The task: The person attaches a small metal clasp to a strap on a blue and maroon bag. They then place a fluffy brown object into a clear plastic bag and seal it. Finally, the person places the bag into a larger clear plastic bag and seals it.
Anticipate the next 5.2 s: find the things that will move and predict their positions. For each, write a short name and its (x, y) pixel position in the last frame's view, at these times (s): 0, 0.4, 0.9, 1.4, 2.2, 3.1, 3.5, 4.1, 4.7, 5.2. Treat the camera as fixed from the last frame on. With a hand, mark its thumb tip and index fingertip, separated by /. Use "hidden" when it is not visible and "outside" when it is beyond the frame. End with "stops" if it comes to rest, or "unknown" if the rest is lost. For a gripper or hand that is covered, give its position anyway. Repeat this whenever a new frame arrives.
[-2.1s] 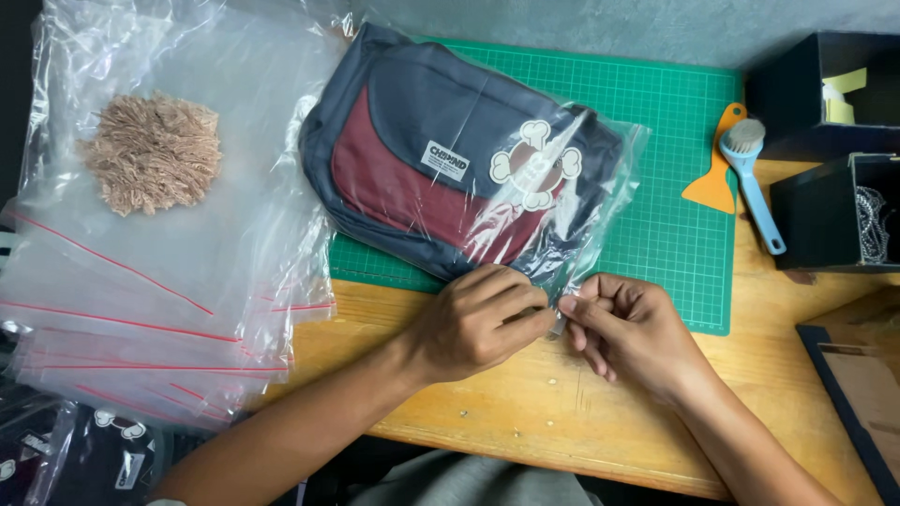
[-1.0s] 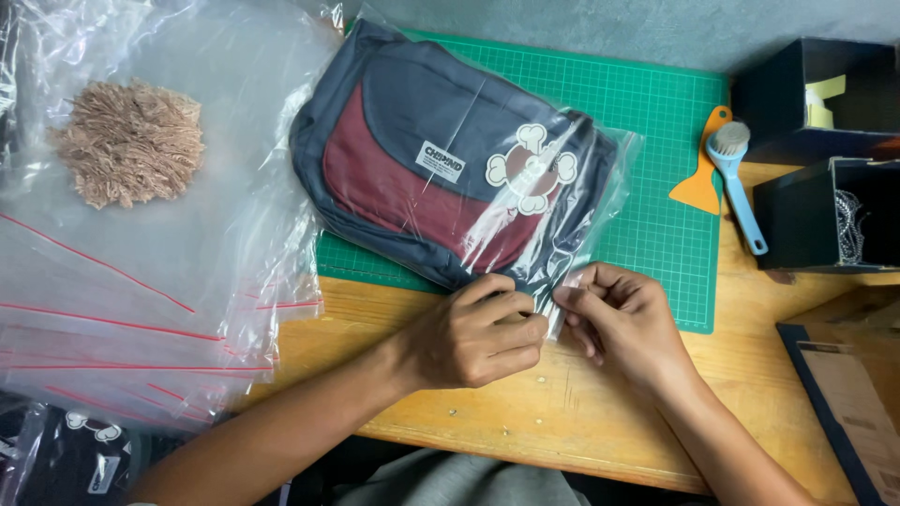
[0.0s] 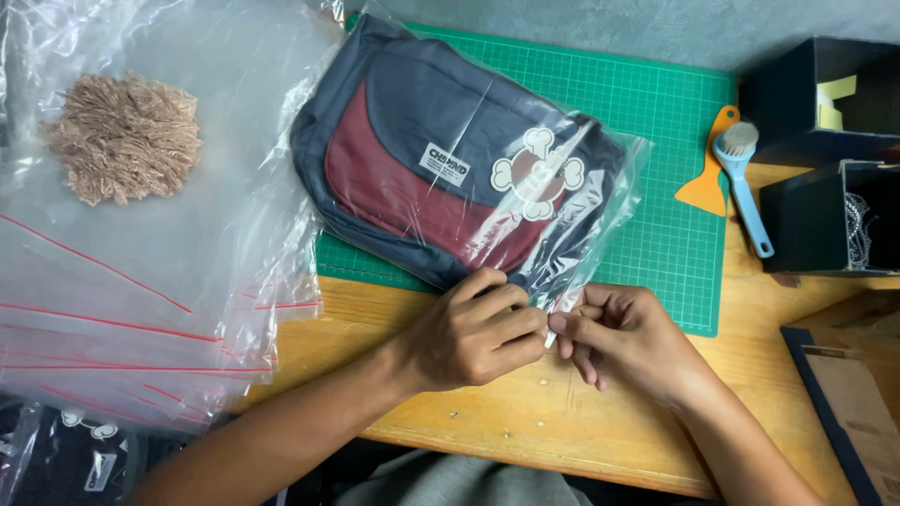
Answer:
left hand: (544, 324)/(529, 342) (541, 321)/(527, 347) (550, 324)/(540, 335) (551, 325)/(542, 334) (550, 329)/(532, 341) (545, 322)/(537, 335) (546, 325)/(536, 334) (544, 329)/(520, 353) (548, 361)/(517, 372) (547, 363)/(517, 382)
right hand: (558, 323)/(559, 336) (577, 296)/(584, 293) (574, 305)/(568, 315) (569, 293)/(571, 294) (557, 317)/(562, 337) (562, 316)/(570, 331) (554, 322)/(561, 341) (549, 330)/(567, 347) (572, 300)/(582, 320) (587, 271)/(598, 289)

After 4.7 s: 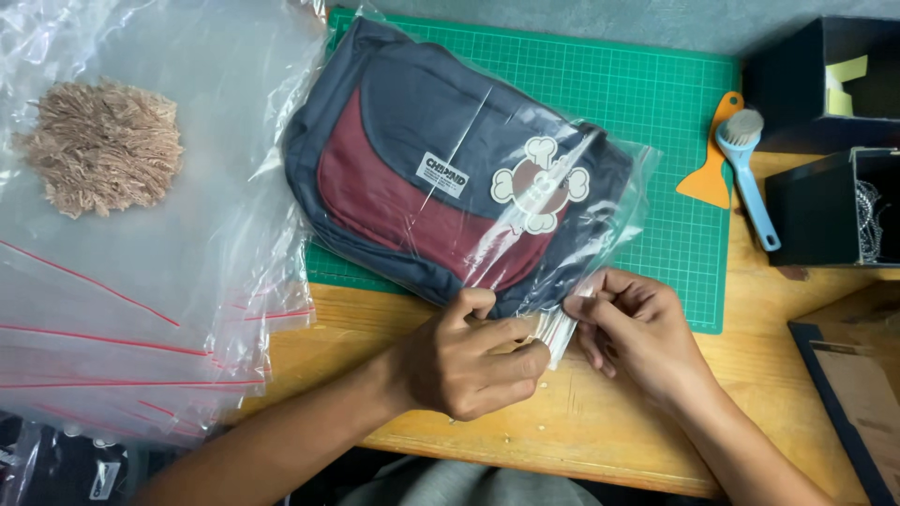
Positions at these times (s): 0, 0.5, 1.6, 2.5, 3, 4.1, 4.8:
blue and maroon bag in clear zip packaging: (460, 176) (462, 182) (464, 184) (464, 184) (464, 188) (473, 196) (484, 196)
left hand: (544, 369)/(513, 379) (544, 371)/(513, 390) (535, 359)/(575, 295) (529, 314)/(567, 291) (559, 332)/(571, 325) (553, 360)/(579, 353) (567, 356)/(573, 349)
right hand: (570, 300)/(581, 321) (585, 270)/(596, 288) (585, 288)/(596, 308) (589, 281)/(597, 304) (571, 313)/(579, 336) (622, 246)/(616, 261) (650, 233)/(649, 262)

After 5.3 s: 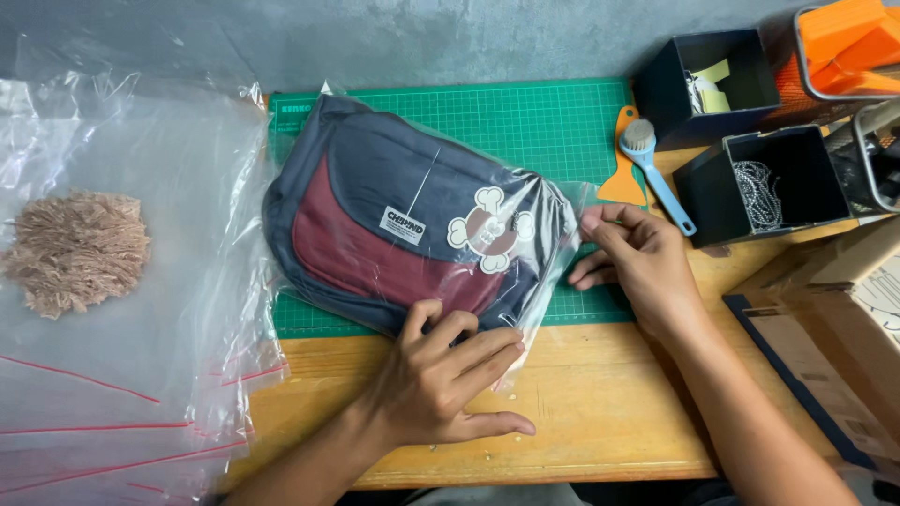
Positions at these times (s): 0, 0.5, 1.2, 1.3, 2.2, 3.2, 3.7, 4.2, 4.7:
blue and maroon bag in clear zip packaging: (418, 228) (432, 242) (422, 281) (416, 280) (417, 286) stops
left hand: (538, 433)/(516, 346) (548, 231)/(558, 168) (543, 177)/(504, 181) (558, 181)/(526, 178) (558, 169)/(548, 179) (560, 162)/(551, 167) (561, 160)/(550, 167) (562, 166)/(554, 174) (561, 162)/(553, 166)
right hand: (586, 218)/(580, 223) (580, 223)/(577, 236) (557, 234)/(553, 226) (546, 239)/(545, 239) (555, 265)/(559, 263) (559, 209)/(568, 212) (559, 208)/(564, 212) (560, 210)/(563, 212) (562, 178)/(561, 182)

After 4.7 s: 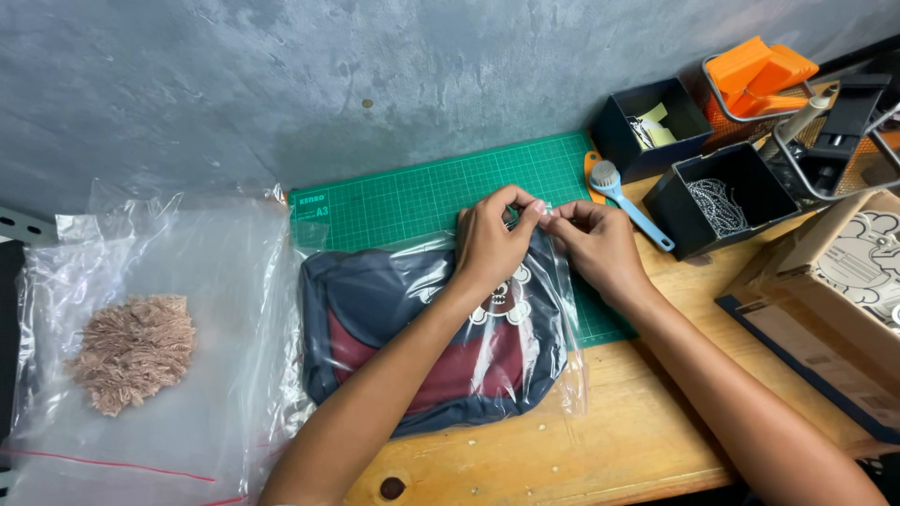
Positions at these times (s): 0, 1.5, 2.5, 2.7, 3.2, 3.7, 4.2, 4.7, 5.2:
left hand: (542, 205)/(536, 209) (544, 206)/(538, 214) (547, 249)/(547, 224) (545, 231)/(549, 230) (548, 218)/(550, 220) (550, 217)/(552, 219) (549, 217)/(552, 219) (546, 246)/(544, 224) (518, 231)/(527, 201)
right hand: (546, 218)/(547, 222) (554, 249)/(553, 251) (559, 252)/(557, 258) (562, 259)/(555, 260) (567, 260)/(558, 259) (557, 233)/(554, 235) (561, 240)/(556, 242) (558, 275)/(561, 279) (550, 286)/(555, 290)

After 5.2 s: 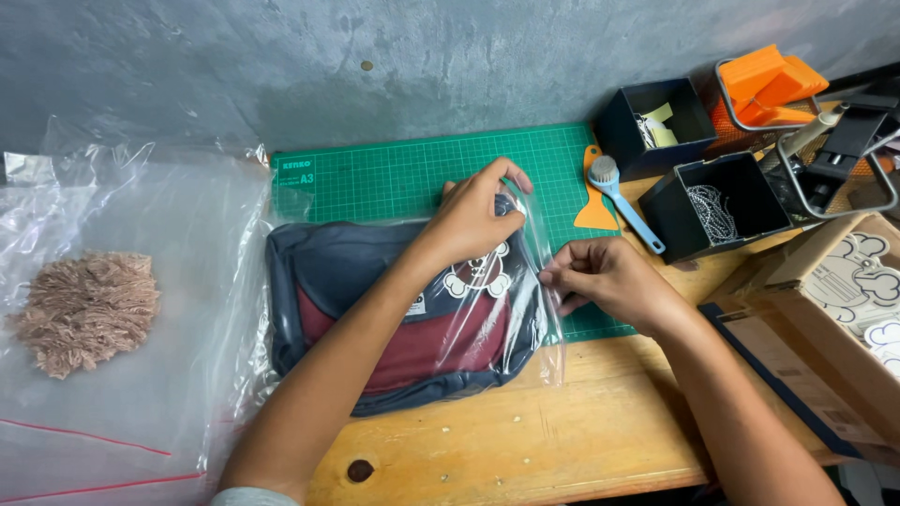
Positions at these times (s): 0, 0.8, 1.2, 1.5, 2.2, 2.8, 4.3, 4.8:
blue and maroon bag in clear zip packaging: (409, 306) (411, 308) (411, 308) (412, 309) (415, 312) (419, 315) (423, 319) (402, 302)
left hand: (514, 220)/(527, 190) (518, 220)/(528, 189) (516, 219)/(526, 188) (518, 223)/(530, 192) (522, 230)/(537, 199) (531, 241)/(544, 208) (541, 211)/(544, 208) (499, 168)/(501, 166)
right hand: (542, 279)/(546, 284) (546, 267)/(549, 273) (538, 258)/(544, 267) (542, 254)/(547, 272) (539, 242)/(543, 264) (546, 237)/(550, 261) (548, 238)/(553, 245) (541, 290)/(545, 294)

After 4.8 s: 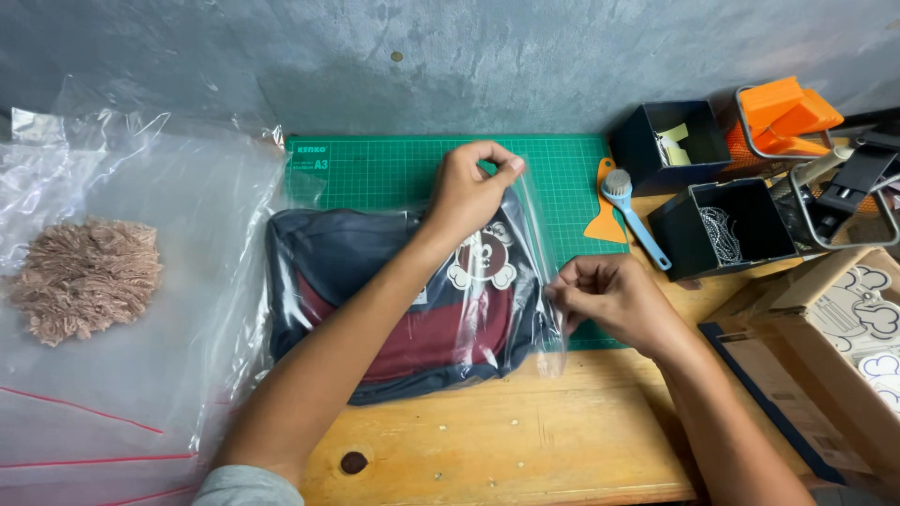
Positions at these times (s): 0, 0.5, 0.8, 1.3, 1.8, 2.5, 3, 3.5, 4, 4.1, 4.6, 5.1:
blue and maroon bag in clear zip packaging: (409, 297) (393, 288) (423, 314) (451, 322) (456, 318) (452, 325) (455, 319) (446, 320) (453, 322) (450, 318) stops
left hand: (517, 172)/(518, 170) (488, 139)/(495, 152) (558, 193)/(562, 203) (580, 240)/(587, 221) (565, 291)/(560, 223) (457, 320)/(444, 232) (457, 321)/(446, 237) (451, 317)/(440, 238) (473, 365)/(470, 286) (476, 366)/(468, 281) (478, 363)/(472, 272) (569, 220)/(570, 219)
right hand: (550, 296)/(553, 300) (563, 420)/(572, 420) (580, 252)/(575, 257) (578, 221)/(579, 225) (585, 235)/(586, 250) (485, 312)/(508, 230) (465, 334)/(479, 246) (463, 327)/(473, 249) (465, 350)/(455, 277) (464, 347)/(456, 274) (475, 333)/(483, 255) (582, 225)/(580, 229)

